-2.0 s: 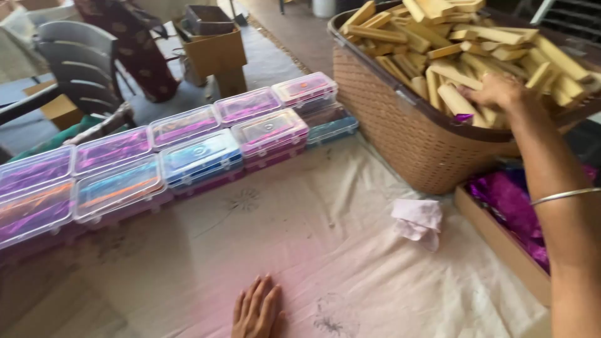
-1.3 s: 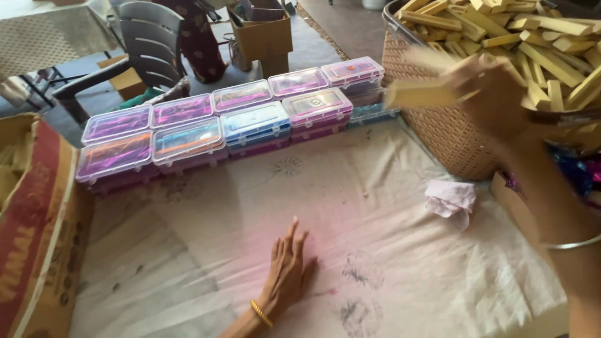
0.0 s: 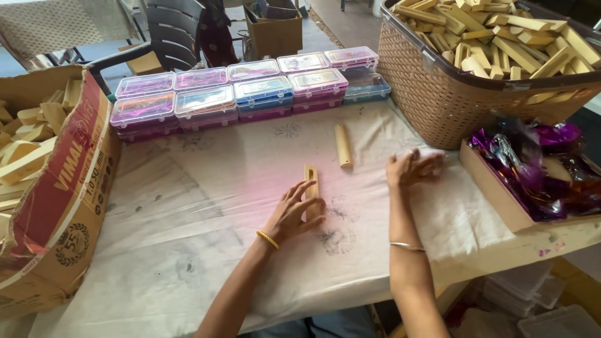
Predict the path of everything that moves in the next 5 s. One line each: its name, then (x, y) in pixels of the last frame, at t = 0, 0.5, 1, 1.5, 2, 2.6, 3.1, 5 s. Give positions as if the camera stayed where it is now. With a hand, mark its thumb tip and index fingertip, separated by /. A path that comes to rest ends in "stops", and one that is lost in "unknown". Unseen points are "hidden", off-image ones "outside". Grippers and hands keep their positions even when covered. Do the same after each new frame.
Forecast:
slotted wooden block: (312, 194) (290, 169) (290, 163) (294, 166) (292, 167) (293, 165) (292, 164) (299, 162)
small pale pink cloth: (429, 161) (331, 131) (285, 160) (286, 169) (308, 155) (315, 157) (299, 155) (305, 155)
left hand: (324, 219)/(322, 199) (293, 191)/(277, 174) (281, 178)/(271, 172) (290, 187)/(277, 178) (285, 178)/(275, 175) (279, 169)/(273, 175) (277, 168)/(272, 168) unknown
right hand: (397, 155)/(415, 146) (337, 137)/(335, 123) (285, 173)/(285, 163) (278, 177)/(286, 173) (295, 164)/(308, 159) (312, 156)/(317, 156) (306, 159)/(302, 150) (311, 157)/(311, 148)

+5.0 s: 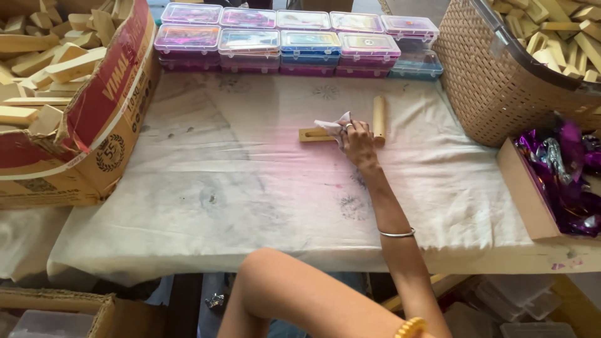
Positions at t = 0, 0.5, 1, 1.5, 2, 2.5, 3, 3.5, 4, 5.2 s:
small pale pink cloth: (335, 128) (332, 129) (337, 128) (336, 131) (346, 126) (351, 127) (341, 127) (323, 122) (338, 128) (332, 145)
right hand: (341, 131)/(342, 122) (338, 133)/(340, 123) (345, 131)/(341, 117) (340, 133)/(347, 126) (343, 130)/(350, 130) (346, 134)/(350, 134) (338, 140)/(338, 130) (318, 138)/(315, 126) (346, 121)/(349, 115) (338, 132)/(342, 123)

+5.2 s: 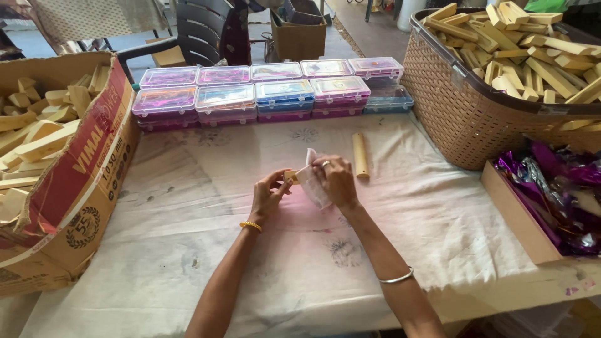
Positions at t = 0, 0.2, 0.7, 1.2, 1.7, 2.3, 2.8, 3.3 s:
small pale pink cloth: (313, 180) (297, 174) (324, 162) (309, 159) (294, 165) (301, 164) (322, 157) (297, 161)
left hand: (292, 181)/(289, 168) (290, 180)/(286, 166) (283, 176)/(280, 158) (287, 178)/(284, 158) (292, 181)/(288, 161) (285, 176)/(282, 157) (284, 173)/(281, 157) (287, 177)/(287, 159)
right hand: (316, 168)/(319, 159) (301, 177)/(298, 164) (327, 173)/(328, 162) (314, 171)/(314, 160) (303, 175)/(302, 166) (307, 172)/(311, 164) (327, 166)/(328, 159) (310, 171)/(309, 164)

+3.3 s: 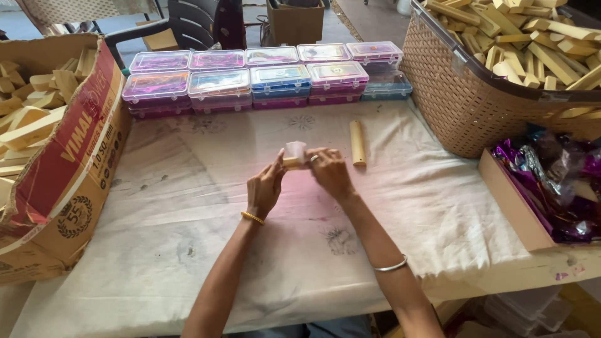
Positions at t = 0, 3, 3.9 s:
slotted wooden block: (307, 161) (320, 159) (318, 163)
left hand: (287, 169)/(286, 150) outside/(263, 334) (283, 318)/(285, 307)

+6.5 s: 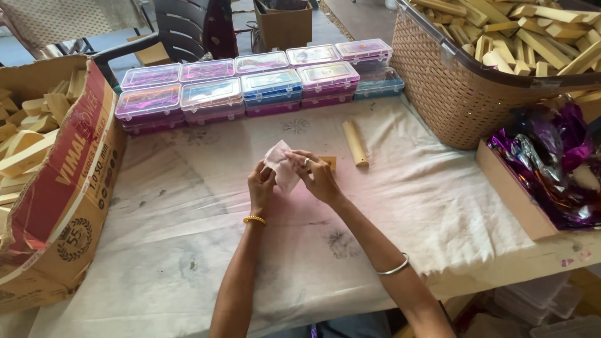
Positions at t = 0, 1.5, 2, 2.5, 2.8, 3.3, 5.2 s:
slotted wooden block: (308, 164) (307, 166) (302, 162) (305, 164) (303, 162) (297, 161) (296, 174)
small pale pink cloth: (283, 165) (307, 165) (316, 162) (295, 171) (313, 164) (310, 161) (299, 170)
left hand: (277, 169)/(273, 159) (291, 174)/(282, 157) (285, 169)/(277, 154) (286, 175)/(283, 155) (284, 168)/(274, 147) (279, 165)/(266, 150) (444, 284)/(432, 254)
right hand: (297, 165)/(291, 157) (309, 167)/(310, 152) (315, 167)/(318, 154) (300, 166)/(298, 154) (317, 161)/(319, 151) (310, 164)/(312, 154) (311, 176)/(305, 158)

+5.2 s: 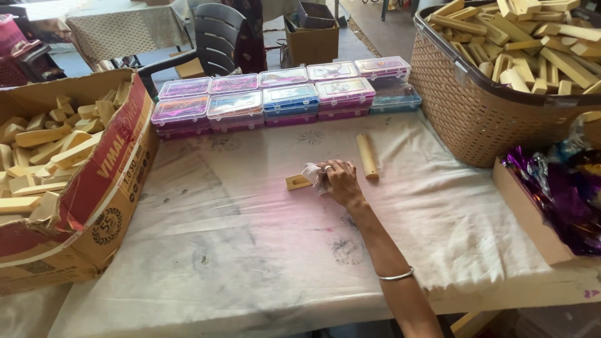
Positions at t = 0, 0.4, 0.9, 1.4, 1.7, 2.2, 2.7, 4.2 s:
slotted wooden block: (311, 179) (301, 180) (327, 167) (351, 155) (357, 152) (360, 149) (530, 239) (386, 184)
small pale pink cloth: (315, 176) (316, 174) (317, 172) (359, 160) (365, 160) (366, 157) (544, 243) (401, 184)
purple and silver foil sheet: hidden (340, 176) (297, 156) (323, 179) (333, 184) (335, 192) (396, 202) (507, 225)
left hand: (444, 291)/(433, 261) (326, 171)/(320, 159) (284, 156)/(285, 154) (298, 175)/(293, 166) (315, 184)/(316, 177) (326, 194)/(323, 178) (404, 231)/(402, 205) (321, 185)/(315, 177)
right hand: (326, 182)/(320, 164) (320, 182)/(323, 168) (317, 185)/(326, 168) (357, 171)/(372, 162) (363, 165)/(376, 160) (370, 163)/(381, 150) (543, 246)/(556, 227) (407, 191)/(407, 172)

